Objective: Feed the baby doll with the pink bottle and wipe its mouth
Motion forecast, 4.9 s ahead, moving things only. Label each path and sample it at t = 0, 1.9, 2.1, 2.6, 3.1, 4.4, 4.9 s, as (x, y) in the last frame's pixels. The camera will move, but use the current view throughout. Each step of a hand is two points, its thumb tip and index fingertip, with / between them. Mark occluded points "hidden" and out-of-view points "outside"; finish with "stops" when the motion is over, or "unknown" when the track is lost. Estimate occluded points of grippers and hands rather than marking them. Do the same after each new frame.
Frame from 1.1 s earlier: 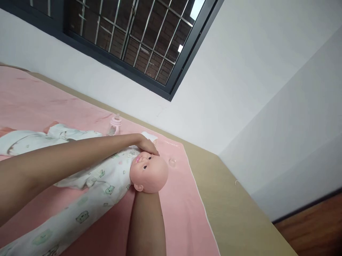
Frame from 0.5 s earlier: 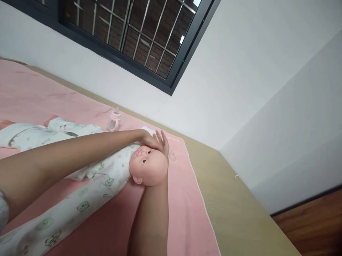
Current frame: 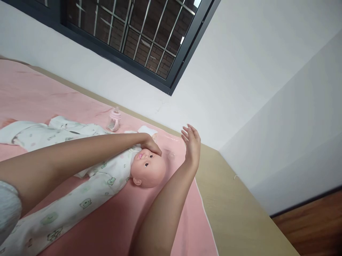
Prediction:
baby doll in white printed onesie: (99, 166) (96, 151) stops
white tissue: (148, 130) (153, 133) (163, 136) (157, 133) (132, 131) (117, 125) (120, 158)
left hand: (160, 158)/(154, 164) (150, 132)/(158, 131) (154, 132)/(165, 135) (157, 127)/(157, 130) (144, 135)/(140, 136) (138, 129)/(143, 125) (135, 158)/(139, 155)
right hand: (189, 127)/(188, 125) (191, 129)/(189, 126) (179, 135)/(181, 129) (168, 129)/(168, 127) (152, 125)/(151, 124) (141, 121)/(145, 118) (157, 126)/(158, 126)

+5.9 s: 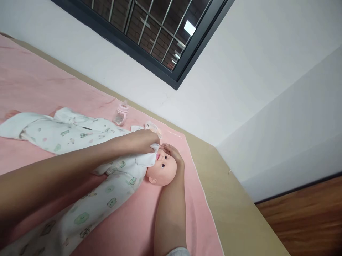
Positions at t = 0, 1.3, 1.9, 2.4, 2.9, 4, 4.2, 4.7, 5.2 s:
white tissue: (148, 157) (150, 155) (154, 156) (151, 152) (147, 163) (153, 154) (153, 153) (152, 159) (153, 154)
left hand: (151, 149)/(152, 152) (156, 150)/(160, 154) (154, 150)/(161, 154) (156, 146)/(160, 149) (151, 157)/(156, 160) (151, 147)/(159, 151) (152, 146)/(160, 149) (151, 151)/(161, 158) (153, 148)/(160, 151)

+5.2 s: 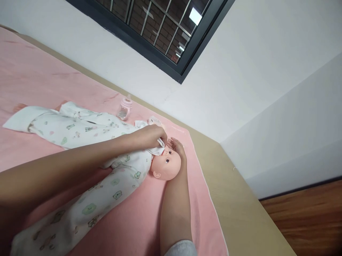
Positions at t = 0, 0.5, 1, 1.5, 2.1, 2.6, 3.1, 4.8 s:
white tissue: (157, 149) (157, 132) (156, 121) (160, 126) (171, 134) (169, 114) (160, 121) (161, 124)
left hand: (158, 143)/(164, 146) (160, 126)/(164, 119) (161, 115)/(160, 116) (159, 125)/(163, 119) (138, 105)/(140, 104) (135, 98)/(136, 99) (136, 114)/(142, 115) unknown
right hand: (171, 137)/(173, 138) (179, 126)/(179, 123) (153, 130)/(160, 125) (160, 119)/(163, 128) (180, 126)/(179, 126) (174, 111)/(173, 112) (168, 122)/(169, 123) unknown

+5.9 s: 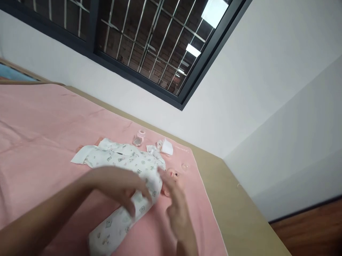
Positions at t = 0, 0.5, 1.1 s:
left hand: (137, 210)/(150, 200) (141, 138)/(137, 130) (145, 139)/(145, 131)
right hand: (170, 204)/(161, 174) (184, 164)/(191, 159) (184, 165)/(190, 162)

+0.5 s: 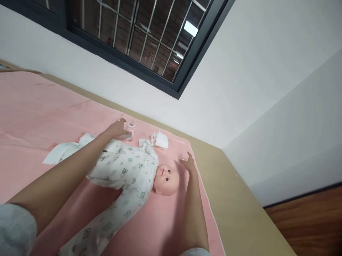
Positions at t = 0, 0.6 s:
left hand: (130, 132)/(126, 123) (136, 134)/(135, 124)

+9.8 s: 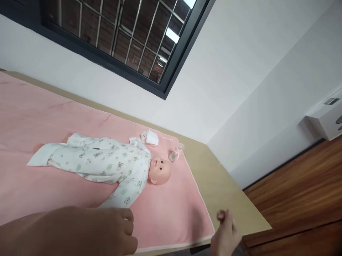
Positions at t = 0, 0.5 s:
right hand: (226, 208)/(220, 216) (174, 147)/(186, 142)

